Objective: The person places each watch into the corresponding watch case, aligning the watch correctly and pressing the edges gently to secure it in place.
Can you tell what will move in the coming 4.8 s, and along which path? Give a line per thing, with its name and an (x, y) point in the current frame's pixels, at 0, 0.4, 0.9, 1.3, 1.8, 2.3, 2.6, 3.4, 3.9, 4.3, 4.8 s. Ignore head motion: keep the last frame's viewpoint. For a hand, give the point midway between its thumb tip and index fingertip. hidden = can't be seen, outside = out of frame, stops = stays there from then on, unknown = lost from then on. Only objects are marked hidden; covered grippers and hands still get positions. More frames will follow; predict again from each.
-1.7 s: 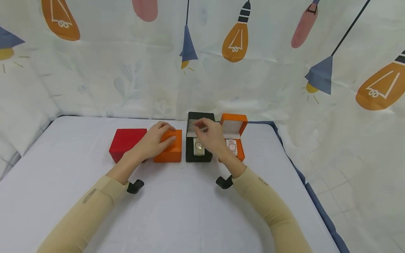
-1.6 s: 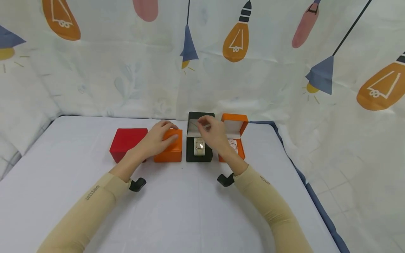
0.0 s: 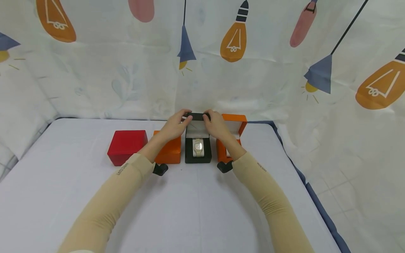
dark green watch case: (198, 138) (198, 139) (198, 139) (199, 140) (198, 142) (198, 143) (199, 144) (198, 146) stops
left hand: (185, 114) (186, 115) (187, 119) (187, 122) (188, 126) (188, 129) (188, 130) (188, 136) (188, 144) (190, 151) (193, 144)
right hand: (196, 114) (197, 115) (197, 118) (197, 121) (197, 124) (197, 127) (197, 128) (196, 134) (196, 144) (197, 151) (209, 136)

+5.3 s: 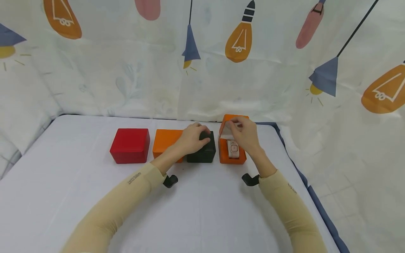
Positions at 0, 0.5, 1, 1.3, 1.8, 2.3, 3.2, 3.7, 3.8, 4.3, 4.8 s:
left hand: (204, 138) (211, 132) (211, 128) (214, 125) (218, 120) (222, 119) (224, 121) (224, 121) (225, 121) (226, 125) (228, 127)
right hand: (224, 122) (239, 111) (235, 115) (235, 116) (235, 117) (235, 118) (236, 120) (235, 121) (235, 121) (236, 125) (235, 128)

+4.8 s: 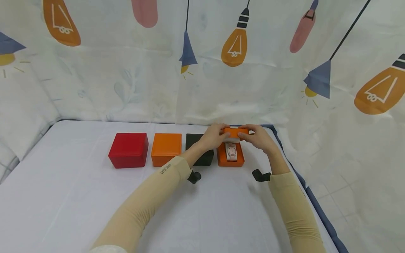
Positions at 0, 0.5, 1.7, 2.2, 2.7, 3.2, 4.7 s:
left hand: (225, 130) (225, 132) (225, 133) (225, 133) (225, 134) (225, 137) (225, 154)
right hand: (233, 131) (233, 133) (233, 134) (233, 134) (233, 135) (231, 137) (230, 152)

